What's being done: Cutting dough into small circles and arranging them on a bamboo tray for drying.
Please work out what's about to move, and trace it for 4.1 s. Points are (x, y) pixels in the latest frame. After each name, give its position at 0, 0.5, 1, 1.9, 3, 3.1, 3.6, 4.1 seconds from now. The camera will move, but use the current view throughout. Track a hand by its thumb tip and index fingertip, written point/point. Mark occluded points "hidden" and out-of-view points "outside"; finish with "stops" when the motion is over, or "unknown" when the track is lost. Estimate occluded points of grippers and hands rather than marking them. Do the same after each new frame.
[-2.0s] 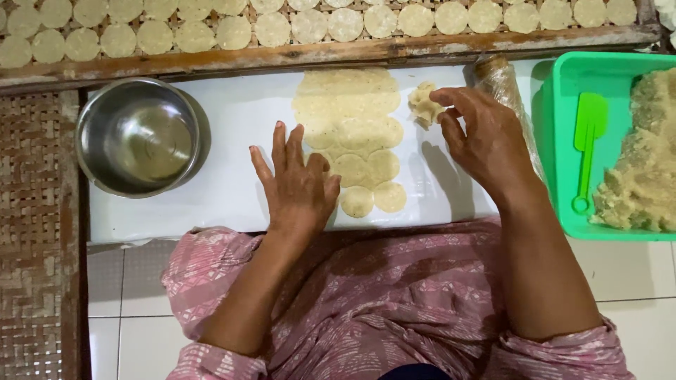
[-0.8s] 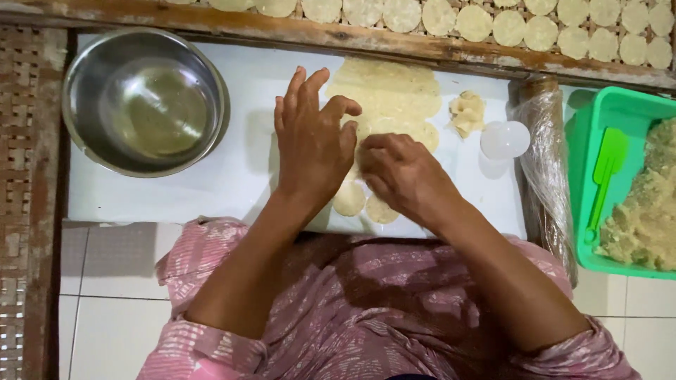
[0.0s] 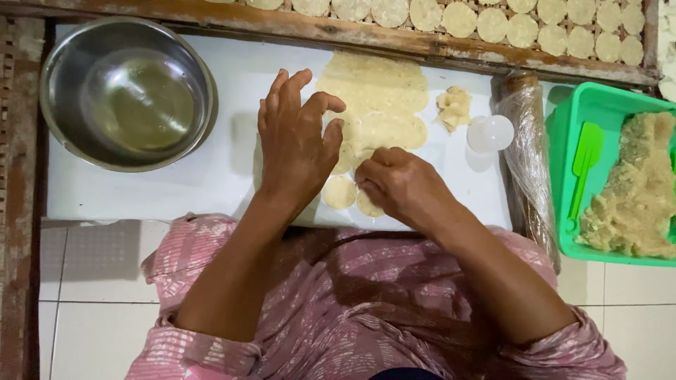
right hand: (365, 181)/(364, 176) (416, 167)/(419, 161) (394, 183)/(389, 171) (413, 178)/(412, 174) (398, 191)/(392, 173) (402, 188)/(396, 171) (399, 178)/(393, 166) (394, 180)/(392, 171)

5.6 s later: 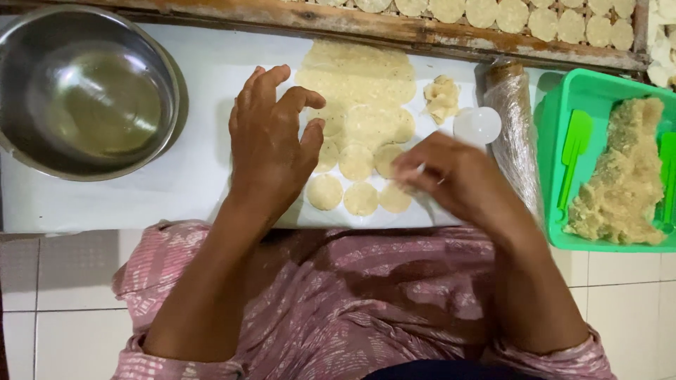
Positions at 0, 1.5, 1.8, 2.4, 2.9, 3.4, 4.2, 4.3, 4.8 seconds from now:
small dough scrap: hidden hidden hidden hidden hidden (430, 111) (446, 128) (459, 103) hidden
left hand: (316, 127)/(315, 108) (301, 112)/(317, 100) (302, 113)/(317, 99) (308, 117)/(317, 101) (309, 117)/(317, 101) (314, 121)/(319, 102) stops
right hand: (404, 175)/(400, 170) (366, 158)/(342, 146) (360, 159)/(336, 144) (360, 157)/(340, 146) (370, 157)/(366, 153) (470, 98)/(462, 97) (470, 115)/(455, 108) (493, 96)/(479, 84) (479, 102)/(466, 77)

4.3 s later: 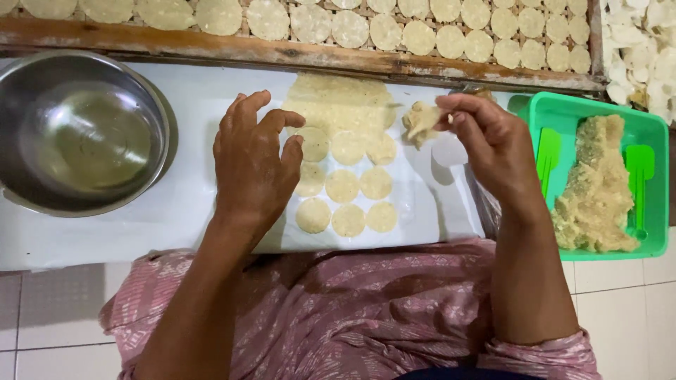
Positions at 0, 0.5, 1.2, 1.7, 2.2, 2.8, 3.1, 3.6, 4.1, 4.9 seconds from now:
left hand: (291, 142)/(299, 125) (293, 142)/(300, 127) (293, 143)/(299, 126) (293, 141)/(300, 125) (291, 139)/(298, 123) (292, 138)/(299, 123) (291, 139)/(298, 124) (291, 139)/(298, 123) (290, 138)/(296, 123) (288, 136)/(292, 112)
right hand: (454, 113)/(441, 103) (444, 118)/(431, 96) (389, 156)/(376, 152) (388, 161)/(373, 145) (391, 165)/(385, 156) (387, 163)/(380, 155) (389, 165)/(387, 162) (395, 167)/(387, 163) (427, 156)/(426, 155) (446, 134)/(436, 129)

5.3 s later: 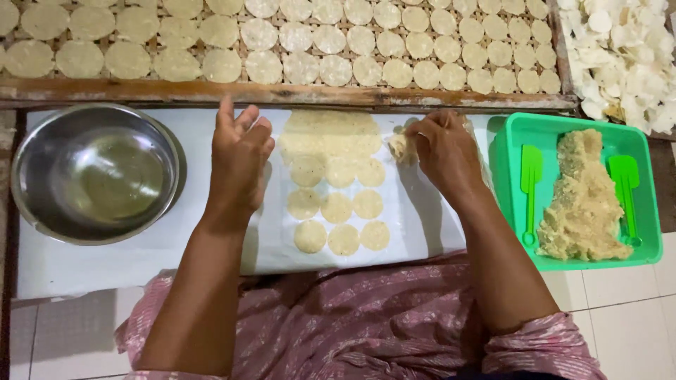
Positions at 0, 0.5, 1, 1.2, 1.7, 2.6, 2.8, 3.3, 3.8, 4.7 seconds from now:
bamboo drying tray with dough circles: (290, 51) (285, 25) (274, 27) (282, 34) (289, 66) stops
thin sheet of excess dough: (331, 132) (331, 132) (331, 132) (331, 132) (331, 132) (326, 136) (321, 133) (300, 130) (275, 82) (404, 154)
left hand: (265, 122)/(221, 98) (253, 104)/(209, 104) (259, 111)/(214, 104) (258, 109)/(213, 103) (247, 125)/(201, 117) (247, 126)/(228, 97) (247, 123)/(231, 94) (247, 128)/(231, 93) (234, 124)/(232, 92) (238, 126)/(222, 96)
right hand: (419, 137)/(410, 136) (417, 111)/(429, 99) (418, 97)/(425, 92) (418, 94)/(427, 90) (365, 124)/(355, 116) (366, 134)/(367, 122) (354, 124)/(356, 111) (301, 103)/(292, 80) (322, 71)/(315, 34) (426, 147)/(417, 138)

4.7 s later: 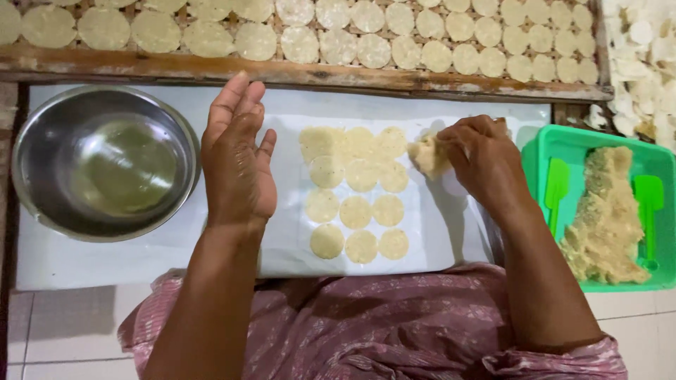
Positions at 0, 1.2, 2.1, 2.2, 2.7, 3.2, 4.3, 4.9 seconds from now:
left hand: (257, 111)/(238, 73) (235, 114)/(228, 74) (239, 114)/(232, 73) (239, 116)/(231, 74) (242, 118)/(234, 76) stops
right hand: (452, 147)/(442, 136) (315, 142)/(293, 132) (292, 182)/(284, 178) (294, 195)/(284, 190) (438, 145)/(442, 132) (448, 135)/(441, 119) (344, 167)/(332, 156) (344, 159)/(339, 154)

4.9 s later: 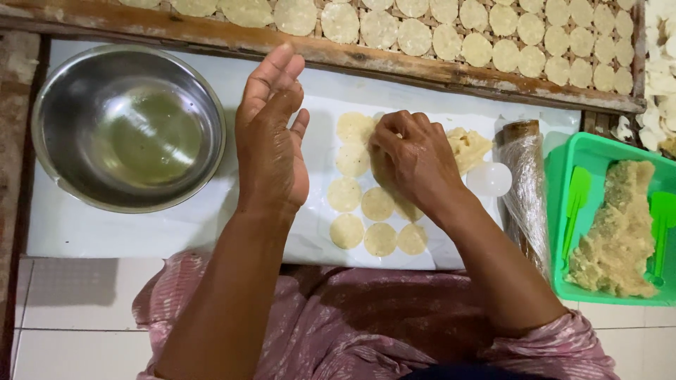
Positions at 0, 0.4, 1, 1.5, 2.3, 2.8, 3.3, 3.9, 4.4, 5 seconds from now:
small dough scrap: hidden hidden hidden hidden (377, 122) (369, 125) (456, 104) (478, 122) hidden hidden
right hand: (379, 148)/(375, 142) (380, 155)/(370, 146) (386, 150)/(383, 139) (382, 142)/(373, 137) (380, 124)/(382, 99) (378, 125)/(359, 104) (487, 106)/(473, 83) (507, 128)/(485, 112) (411, 158)/(412, 145) (423, 147)/(416, 136)

